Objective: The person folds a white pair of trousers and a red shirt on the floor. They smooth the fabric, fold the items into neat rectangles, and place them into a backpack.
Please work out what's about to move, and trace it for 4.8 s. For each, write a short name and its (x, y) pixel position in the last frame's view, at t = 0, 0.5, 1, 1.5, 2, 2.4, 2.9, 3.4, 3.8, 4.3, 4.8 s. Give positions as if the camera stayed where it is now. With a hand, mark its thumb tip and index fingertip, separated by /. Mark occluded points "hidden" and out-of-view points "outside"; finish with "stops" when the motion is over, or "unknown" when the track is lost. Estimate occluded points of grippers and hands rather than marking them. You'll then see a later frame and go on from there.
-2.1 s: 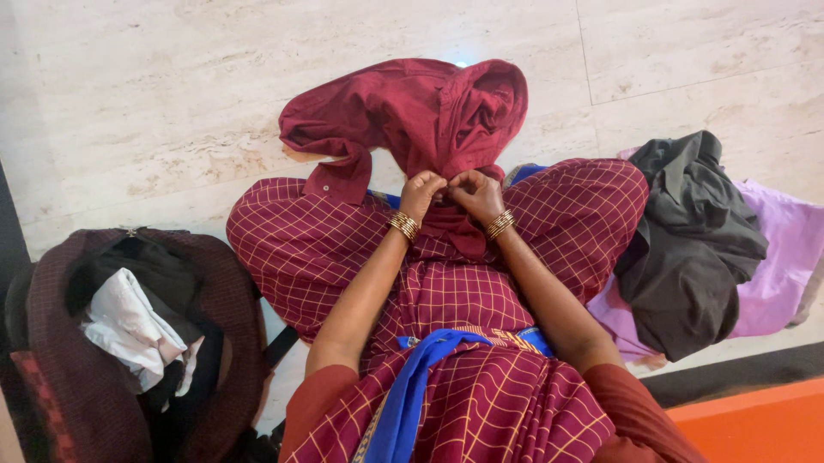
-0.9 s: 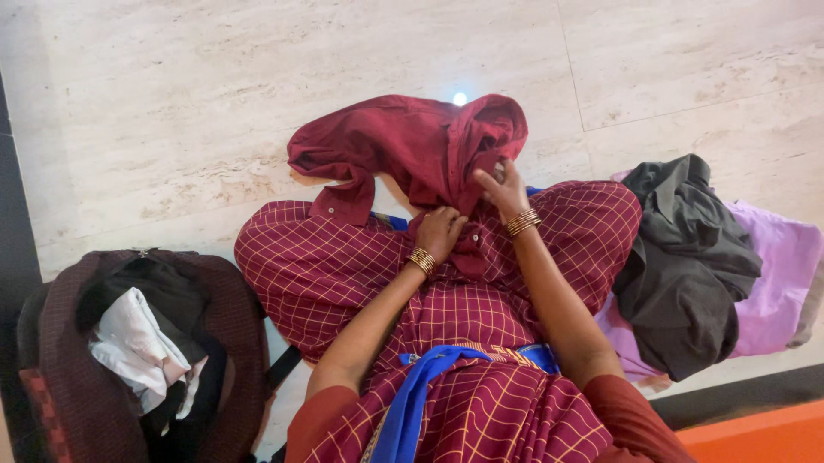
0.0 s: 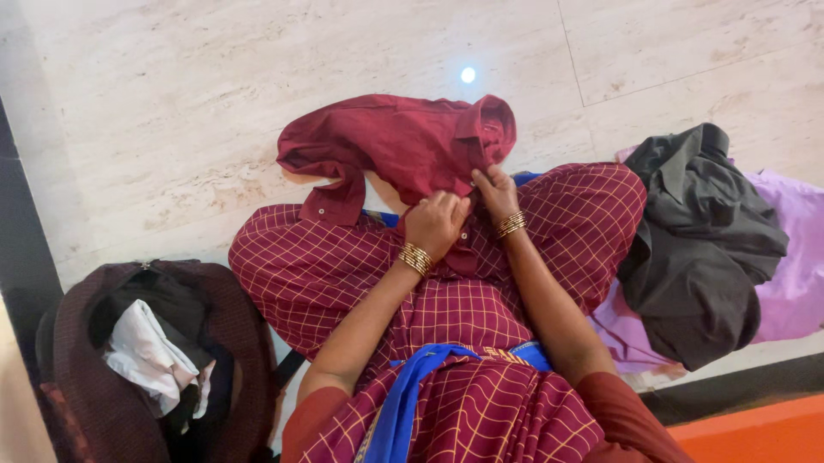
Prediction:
red long-sleeved shirt: (418, 152) (421, 146) (414, 144) (413, 142) (408, 139) (405, 136) (398, 138) (391, 143) (390, 144) (397, 149) (398, 149)
left hand: (465, 204)/(455, 208) (466, 175)/(460, 173) (467, 177)/(457, 178) (459, 169)/(455, 170) (444, 155)/(443, 154) (437, 155)/(438, 153) (441, 157)/(440, 155) (442, 159)/(441, 157) (442, 162)/(442, 161) (438, 177)/(439, 172) (436, 185)/(431, 177)
right hand: (475, 173)/(476, 178) (471, 181)/(476, 153) (467, 185)/(468, 162) (468, 171)/(477, 154) (465, 158)/(468, 135) (470, 157)/(473, 131) (456, 158)/(466, 132) (452, 160)/(462, 139) (450, 162)/(457, 146) (449, 177)/(451, 154) (444, 192)/(441, 174)

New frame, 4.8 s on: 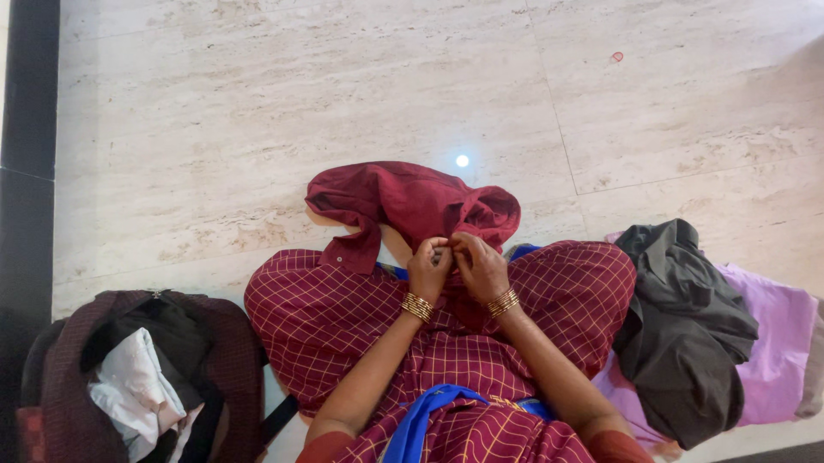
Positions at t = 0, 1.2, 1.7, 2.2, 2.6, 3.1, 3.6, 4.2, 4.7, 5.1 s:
red long-sleeved shirt: (420, 211) (424, 197) (400, 127) (560, 30) (442, 107) (361, 132) (380, 134) (403, 157) (385, 172) (423, 157)
left hand: (449, 247)/(445, 240) (385, 152)/(421, 152) outside outside outside (394, 284)/(380, 267) (384, 299)/(383, 296) (357, 289)/(358, 286) (376, 345)/(373, 319) (429, 251)/(414, 222)
right hand: (457, 252)/(457, 235) (454, 198)/(448, 165) (481, 199)/(491, 158) (823, 62)/(823, 55) (542, 335)/(562, 338) (430, 238)/(426, 228) (489, 211)/(484, 195) (511, 239)/(509, 225) (454, 323)/(440, 288) (449, 301)/(419, 280)

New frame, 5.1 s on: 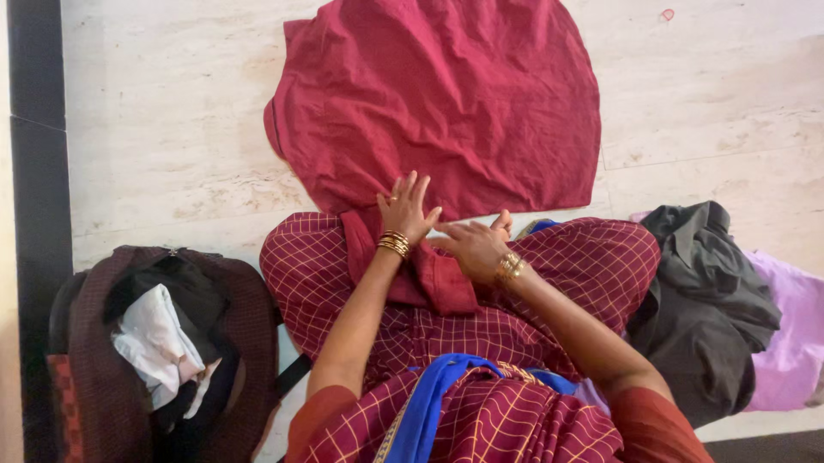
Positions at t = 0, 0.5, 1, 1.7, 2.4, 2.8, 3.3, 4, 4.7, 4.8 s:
red long-sleeved shirt: (435, 109) (429, 124) (426, 129) (420, 121) (432, 114) (423, 99) (424, 113) (429, 135) (404, 159) (399, 160)
left hand: (440, 210)/(426, 180) (403, 212)/(398, 211) (385, 185)/(368, 162) (384, 179)/(367, 157) (385, 178)/(370, 156) (381, 176)/(365, 154) (378, 179)/(365, 154) (379, 251)/(376, 235) (360, 283)/(353, 255) (356, 281)/(350, 255)
right hand: (460, 260)/(430, 239) (531, 161)/(557, 143) (524, 118)/(548, 101) (509, 64)/(537, 49) (431, 141)/(440, 106) (557, 85)/(586, 68) (544, 122)/(572, 105) (466, 261)/(461, 241) (560, 213)/(556, 200) (583, 202)/(575, 204)

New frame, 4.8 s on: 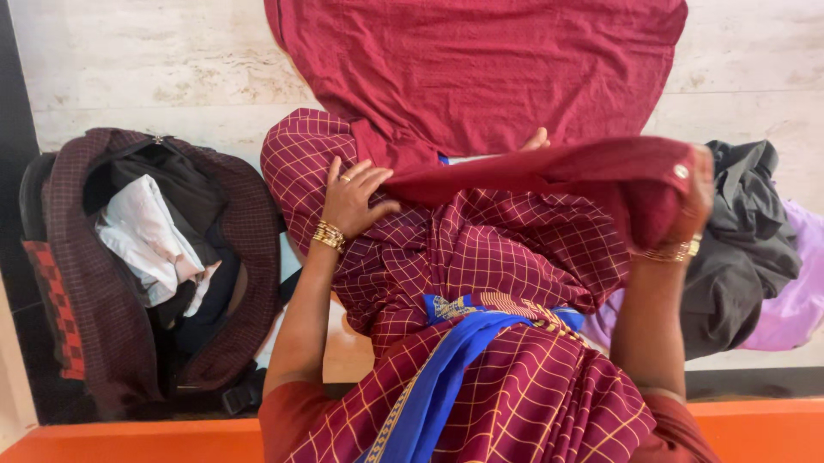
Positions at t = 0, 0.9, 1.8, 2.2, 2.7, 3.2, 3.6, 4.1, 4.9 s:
red long-sleeved shirt: (474, 64) (493, 57) (492, 34) (521, 25) outside outside outside outside (486, 2)
left hand: (394, 204)/(388, 173) (480, 160)/(478, 131) (442, 150)/(446, 146) (441, 149)/(444, 143) (425, 21)/(419, 19) (518, 34)/(517, 2) (512, 57)/(517, 19) (385, 82)/(379, 71) (389, 102)/(395, 99)
right hand: (692, 157)/(679, 157) (615, 138)/(624, 141) (634, 122)/(652, 119) (665, 114)/(676, 111) outside (528, 33)/outside outside (491, 205)/(495, 172) (630, 135)/(628, 125)

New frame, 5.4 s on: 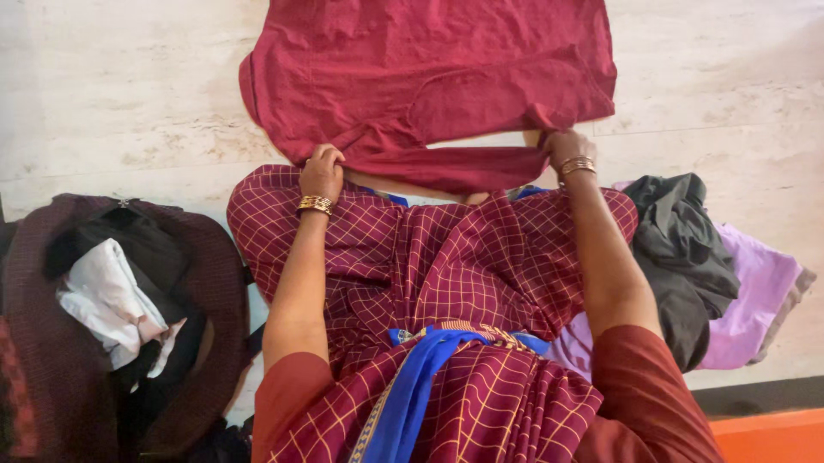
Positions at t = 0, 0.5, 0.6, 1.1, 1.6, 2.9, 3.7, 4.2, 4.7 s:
red long-sleeved shirt: (425, 71) (433, 66) (447, 58) (439, 61) (444, 38) (441, 49) (450, 20) (442, 41) (435, 65)
left hand: (335, 162)/(339, 158) (329, 156)/(330, 150) (332, 154)/(332, 150) (346, 166)/(344, 161) (320, 137)/(318, 128) (352, 102)/(342, 104) (412, 98)/(406, 70) (413, 113)/(408, 86) (411, 119)/(405, 91)
right hand: (548, 144)/(547, 149) (630, 102)/(629, 97) (646, 89)/(648, 78) (576, 110)/(582, 116) (628, 8)/(631, 9) (586, 94)/(601, 92) (414, 106)/(423, 70) (508, 95)/(533, 67) (514, 97)/(537, 70)

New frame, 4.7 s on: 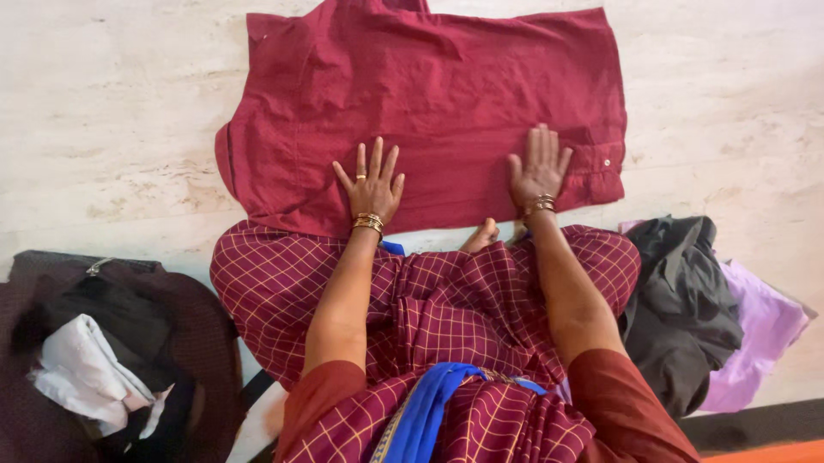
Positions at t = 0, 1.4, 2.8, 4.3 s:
red long-sleeved shirt: (425, 122) (423, 132) (434, 126) (420, 165)
left hand: (401, 175)/(395, 147) (397, 164)/(390, 146) (357, 12)/(343, 8) (390, 219)/(394, 205)
right hand: (504, 156)/(527, 130) (521, 92)/(548, 72) (575, 55)/(570, 60) (358, 165)/(371, 126)

